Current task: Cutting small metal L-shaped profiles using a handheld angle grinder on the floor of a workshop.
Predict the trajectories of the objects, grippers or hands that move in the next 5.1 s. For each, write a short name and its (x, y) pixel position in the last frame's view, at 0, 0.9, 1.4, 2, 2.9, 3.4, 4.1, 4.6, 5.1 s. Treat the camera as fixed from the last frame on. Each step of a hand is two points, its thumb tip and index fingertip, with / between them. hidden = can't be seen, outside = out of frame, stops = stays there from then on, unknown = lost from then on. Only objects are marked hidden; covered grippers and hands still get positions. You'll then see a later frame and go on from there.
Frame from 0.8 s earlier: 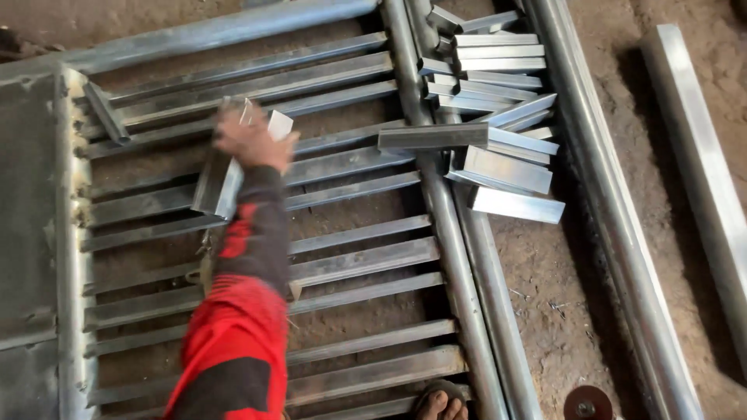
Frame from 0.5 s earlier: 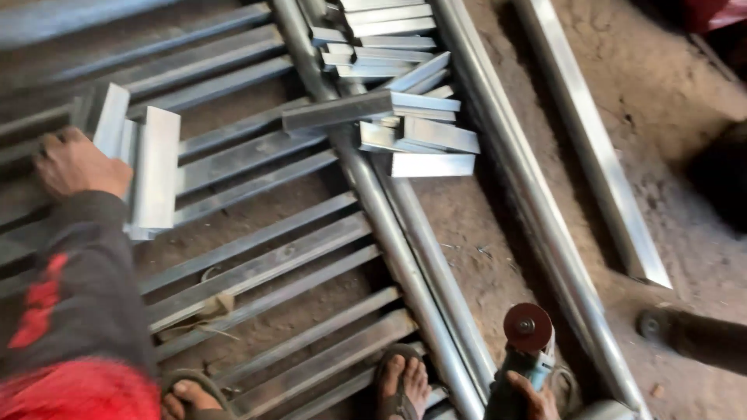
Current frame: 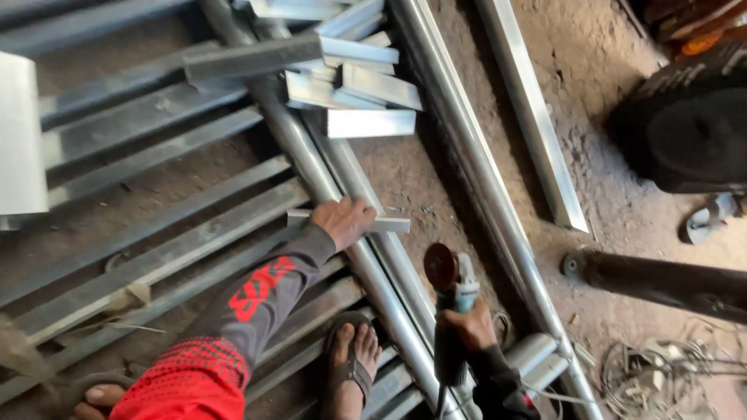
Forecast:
angle grinder: (458, 303) (459, 268) (462, 263) (461, 253) (461, 252) (470, 268) (460, 252) (463, 248) (467, 248)
short metal L-profile: (349, 222) (360, 221) (360, 221) (360, 220) (359, 221) (361, 233) (367, 235) stops
left hand: (356, 216)/(360, 218) (370, 218)/(372, 215) (374, 223)/(374, 213) (376, 227)/(372, 220) (375, 221)/(369, 222) (377, 229)/(374, 221) (381, 223)/(377, 221) stops
right hand: (444, 315)/(453, 310) (442, 283)/(458, 274) (442, 280)/(460, 271) (443, 271)/(461, 265) (438, 271)/(456, 262) (446, 285)/(461, 279) (433, 264)/(451, 260) (438, 264)/(454, 259) (444, 266)/(461, 262)

